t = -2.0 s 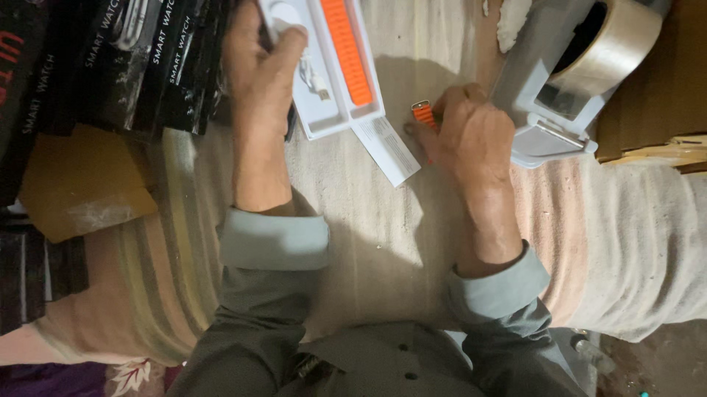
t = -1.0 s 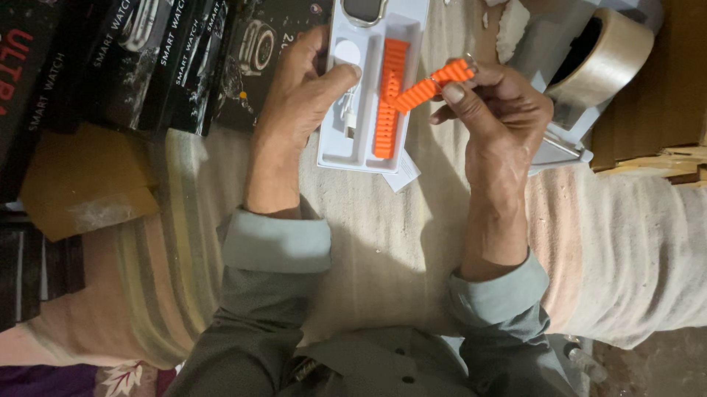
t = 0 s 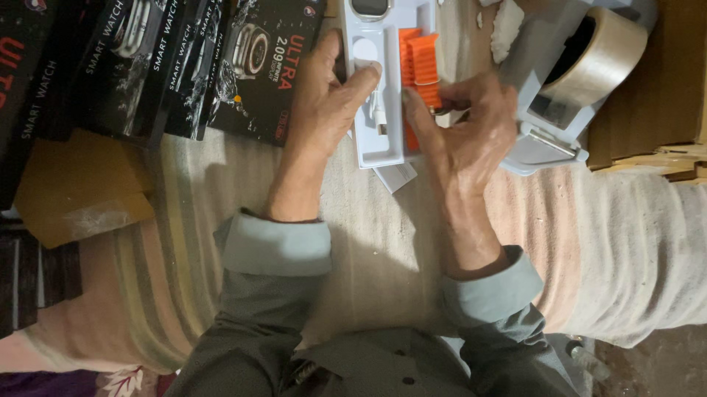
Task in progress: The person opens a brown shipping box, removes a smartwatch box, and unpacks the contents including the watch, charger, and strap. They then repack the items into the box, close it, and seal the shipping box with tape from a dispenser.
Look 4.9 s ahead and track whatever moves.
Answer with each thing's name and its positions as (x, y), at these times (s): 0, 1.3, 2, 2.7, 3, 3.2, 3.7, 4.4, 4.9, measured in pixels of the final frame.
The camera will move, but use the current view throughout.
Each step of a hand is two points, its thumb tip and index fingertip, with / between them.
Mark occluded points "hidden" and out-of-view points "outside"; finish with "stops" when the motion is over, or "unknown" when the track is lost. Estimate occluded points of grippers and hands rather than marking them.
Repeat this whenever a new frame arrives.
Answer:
white smartwatch tray with watch and charger: (392, 68) (313, 56) (366, 75) (424, 76) (410, 69) (411, 69) (406, 66) (446, 70) (431, 89)
white instruction leaflet: (394, 175) (437, 98) (464, 57) (433, 96) (421, 111) (399, 89) (387, 96) (410, 74) (410, 74)
black Ultra smartwatch box lid: (263, 68) (263, 68) (263, 68) (263, 68) (263, 68) (263, 68) (263, 68) (269, 56) (317, 70)
left hand: (377, 68)/(376, 46) (285, 33)/(282, 9) (350, 62)/(349, 41) (413, 81)/(393, 77) (387, 47)/(386, 69) (382, 40)/(383, 71) (387, 52)/(388, 47) (308, 74)/(257, 14) (300, 56)/(339, 48)
right hand: (414, 89)/(447, 92) (430, 85)/(424, 77) (445, 94)/(439, 76) (432, 81)/(448, 69) (422, 88)/(426, 80) (392, 106)/(410, 85) (404, 104)/(410, 97) (477, 75)/(472, 86) (477, 75)/(460, 72)

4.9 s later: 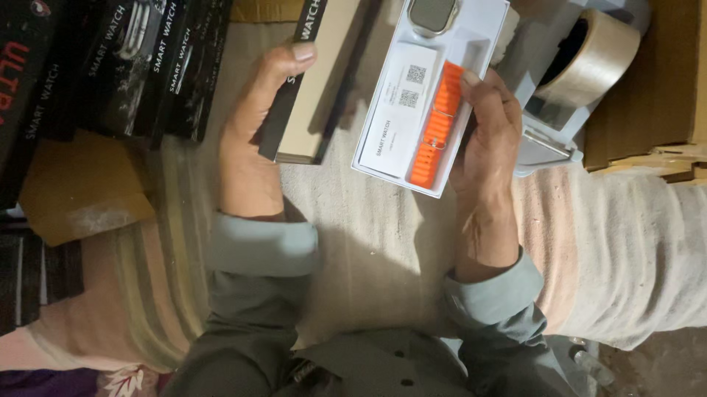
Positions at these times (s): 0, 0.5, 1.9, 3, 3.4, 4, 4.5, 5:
white smartwatch tray with watch and charger: (431, 90) (448, 45) (463, 159) hidden hidden hidden hidden hidden
black Ultra smartwatch box lid: (317, 72) (304, 53) (511, 184) (410, 119) (378, 113) (392, 91) (476, 99) (476, 99)
brown cardboard shipping box: hidden hidden hidden hidden hidden hidden (424, 30) (403, 104)
left hand: (302, 59)/(340, 51) (267, 17)/(307, 7) (434, 210)/(494, 104) (343, 87)/(339, 58) (252, 53)/(247, 22) unknown
right hand: (477, 76)/(459, 73) (469, 75)/(456, 60) (485, 162)/(455, 135) (455, 122)/(443, 114) (439, 114)/(412, 122) (446, 107)/(417, 115) (467, 143)/(427, 164) (453, 177)/(518, 107)

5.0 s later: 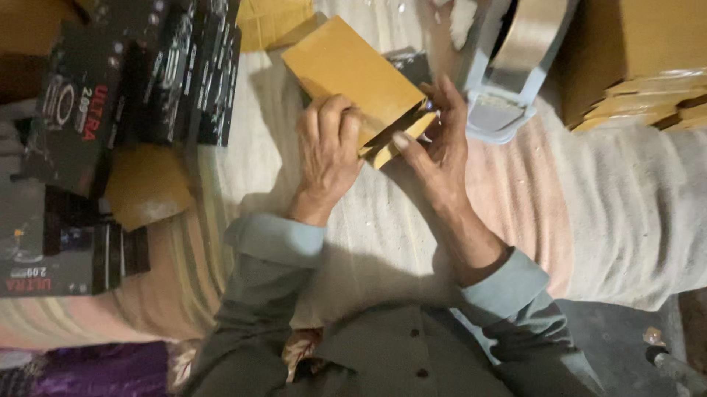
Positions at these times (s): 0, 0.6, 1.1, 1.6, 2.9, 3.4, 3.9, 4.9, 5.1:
black Ultra smartwatch box lid: (407, 71) (407, 71) (391, 83) (378, 94) (511, 130) (481, 133) (386, 114) (402, 71) hidden
brown cardboard shipping box: (356, 88) (327, 86) (322, 123) (295, 89) hidden hidden (355, 117) (382, 89) (377, 89)
left hand: (372, 132)/(358, 108) (397, 120)/(399, 80) (365, 52)/(350, 73) (263, 14)/(260, 42) unknown
right hand: (399, 134)/(446, 73) (426, 133)/(458, 85) (397, 128)/(391, 123) (396, 120)/(414, 87) (622, 188)/(600, 192) (571, 158)/(576, 151) (379, 152)/(442, 107) (443, 67)/(446, 54) (432, 64)/(430, 58)

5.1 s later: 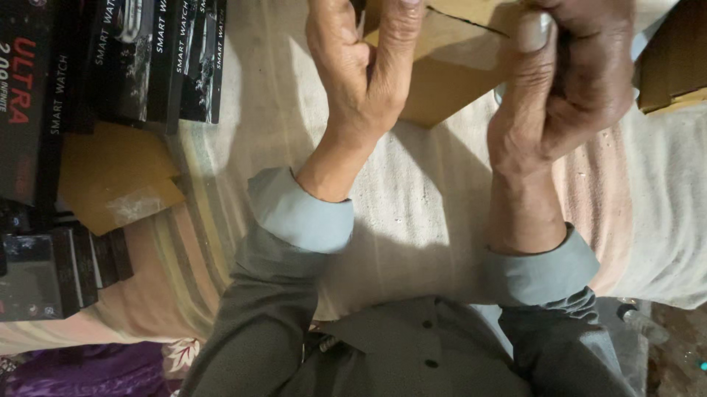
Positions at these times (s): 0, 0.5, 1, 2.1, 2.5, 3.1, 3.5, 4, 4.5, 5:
brown cardboard shipping box: (458, 57) (456, 57) (469, 53) (390, 75) (390, 75) (390, 75) (390, 75) (390, 75) (383, 70) (358, 57)
piece of clear tape: hidden hidden hidden hidden (620, 68) (553, 123) (547, 114) (526, 124) (523, 129) (444, 62)
left hand: outside outside/(395, 20) (445, 32)/outside (517, 140)/(535, 116) (511, 112)/(551, 100) (542, 118)/(537, 119) (551, 134)/(527, 124) (543, 122)/(500, 130) (482, 89)/outside (397, 108)/(407, 5)
right hand: (547, 15)/(544, 3) (538, 15)/(534, 13) (543, 12)/outside (625, 58)/(658, 43) (641, 72)/(687, 55) (583, 118)/(610, 122) (562, 119)/(566, 118) (535, 124)/(538, 125) (541, 129)/(573, 107) (464, 55)/outside

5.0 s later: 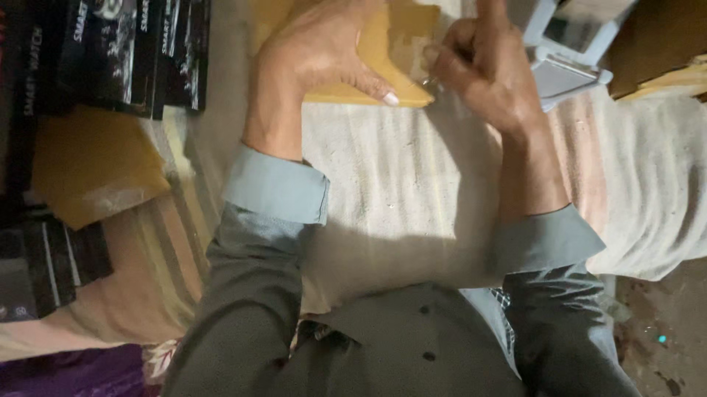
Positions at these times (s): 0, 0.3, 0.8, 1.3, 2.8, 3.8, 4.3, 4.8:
brown cardboard shipping box: (347, 53) (349, 60) (348, 61) (378, 19) outside (464, 49) (506, 37) hidden
piece of clear tape: (424, 62) (420, 64) (425, 66) (456, 2) (495, 56) (456, 73) (488, 66) hidden
left hand: (381, 106)/(388, 9) (384, 109)/(398, 17) (397, 118)/(395, 13) (422, 68)/outside (534, 66)/outside (449, 20)/(435, 37) outside/(433, 3) outside
right hand: (443, 56)/outside (433, 50)/outside (432, 23)/(458, 27) (439, 33)/outside (541, 41)/(567, 31) (426, 100)/(479, 29) (480, 83)/(522, 49) outside

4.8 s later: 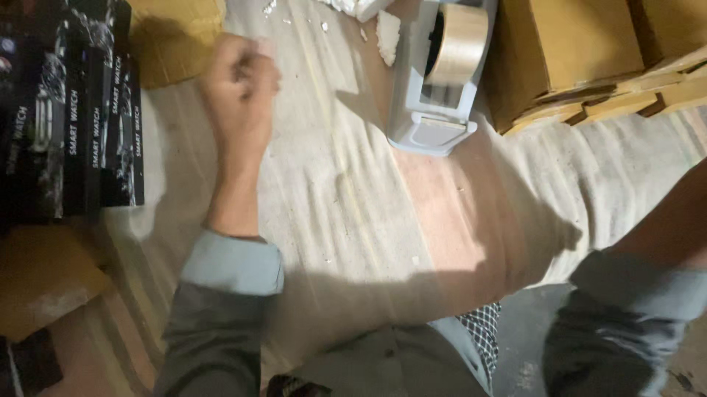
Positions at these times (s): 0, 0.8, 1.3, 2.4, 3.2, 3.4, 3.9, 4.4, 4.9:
black Ultra smartwatch box lid: outside outside outside (140, 133) (279, 121) (272, 115) (264, 118) (272, 113) (249, 116)
white smartwatch tray with charger: hidden hidden hidden hidden (298, 115) (292, 112) (281, 114) (306, 106) (302, 110)
left hand: (267, 52)/(265, 62) (330, 88)/(319, 89) (340, 88)/(329, 88) (207, 127)/(98, 58) (277, 95)/(275, 112) (260, 80)/(264, 112) (252, 81)/(257, 115) (275, 81)/(256, 60) (262, 85)/(226, 55)
right hand: outside/(701, 93) (584, 116)/(583, 132) (460, 116)/(464, 136) (285, 76)/(280, 93) (305, 83)/(301, 76) (285, 96)/(305, 74) (267, 111)/(287, 79) (310, 89)/(290, 59) (315, 82)/(315, 97)

